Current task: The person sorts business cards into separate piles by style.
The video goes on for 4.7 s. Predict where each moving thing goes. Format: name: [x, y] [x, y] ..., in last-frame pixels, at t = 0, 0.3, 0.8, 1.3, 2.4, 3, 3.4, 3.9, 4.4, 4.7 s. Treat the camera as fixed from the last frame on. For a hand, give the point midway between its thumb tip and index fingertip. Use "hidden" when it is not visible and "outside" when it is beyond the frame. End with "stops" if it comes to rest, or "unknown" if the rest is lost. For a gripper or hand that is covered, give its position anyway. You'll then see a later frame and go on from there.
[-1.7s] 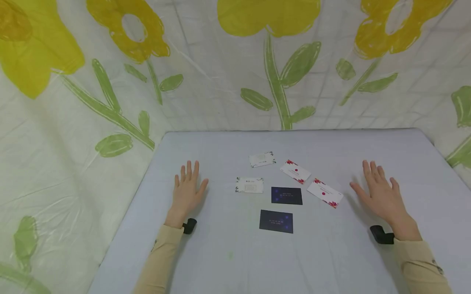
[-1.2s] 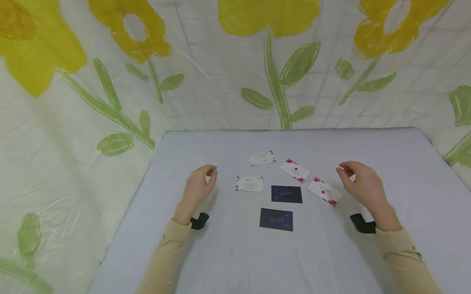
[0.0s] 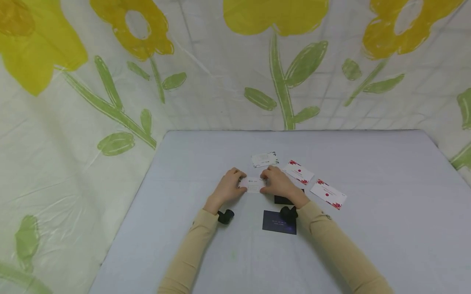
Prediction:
white business card with green leaves: [252, 185] [251, 184] [237, 187] [236, 188] [241, 189] [241, 189] [241, 189] [241, 189] [241, 189] hidden
white business card with green leaves: [265, 159] [265, 159] [265, 159] [265, 159] [264, 159] [264, 159] [265, 159] [255, 163] [237, 181] [235, 186]
left hand: [243, 183] [239, 179] [226, 181] [225, 183] [249, 157] [255, 159] [256, 157] [243, 157] [227, 176] [225, 181]
right hand: [258, 185] [256, 179] [244, 182] [244, 184] [270, 153] [269, 156] [271, 156] [260, 158] [245, 175] [243, 181]

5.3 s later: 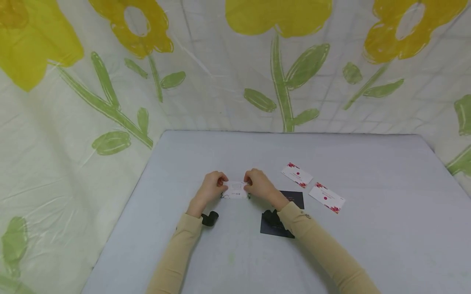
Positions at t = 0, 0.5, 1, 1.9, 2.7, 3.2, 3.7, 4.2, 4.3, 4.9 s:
dark blue business card: [294, 198] [294, 198] [294, 198] [292, 200] [289, 197] [273, 192] stops
left hand: [224, 184] [224, 185] [252, 179] [279, 199] [275, 191] [261, 184] [259, 186] [259, 186] [260, 185] [265, 215]
right hand: [242, 186] [243, 185] [274, 168] [295, 200] [292, 193] [278, 186] [276, 187] [276, 189] [276, 187] [285, 220]

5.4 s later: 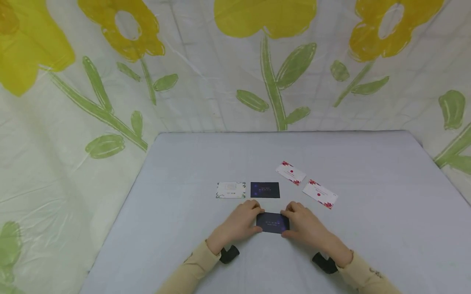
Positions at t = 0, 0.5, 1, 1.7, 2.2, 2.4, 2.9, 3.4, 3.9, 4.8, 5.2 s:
dark blue business card: [272, 223] [272, 222] [269, 199] [266, 189] [267, 190] [267, 190] [280, 190] stops
white business card with red flowers: [320, 194] [320, 194] [320, 194] [320, 194] [320, 194] [320, 194] [320, 194] [320, 194] [327, 195] [317, 188] [307, 197]
left hand: [260, 221] [260, 220] [256, 193] [253, 184] [254, 185] [254, 185] [260, 181] [308, 181] [314, 186] [303, 180] [293, 189]
right hand: [279, 225] [279, 221] [274, 193] [271, 184] [270, 185] [271, 186] [283, 173] [327, 189] [327, 198] [322, 181] [313, 189]

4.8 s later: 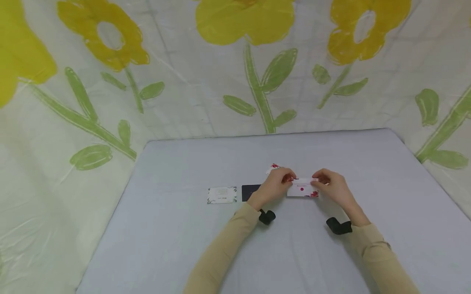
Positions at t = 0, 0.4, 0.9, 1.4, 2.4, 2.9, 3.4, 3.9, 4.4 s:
white business card with red flowers: [303, 188] [295, 197] [293, 199] [293, 199] [292, 200] [292, 200] [292, 200] [292, 200] hidden
white business card with red flowers: [272, 169] [272, 169] [272, 169] [272, 169] [283, 172] [283, 173] [283, 172] [292, 182] [295, 197]
left hand: [291, 181] [282, 191] [279, 194] [278, 194] [274, 166] [274, 169] [272, 169] [280, 178] [282, 194]
right hand: [310, 181] [301, 189] [299, 193] [298, 194] [285, 177] [284, 178] [286, 175] [300, 178] [302, 192]

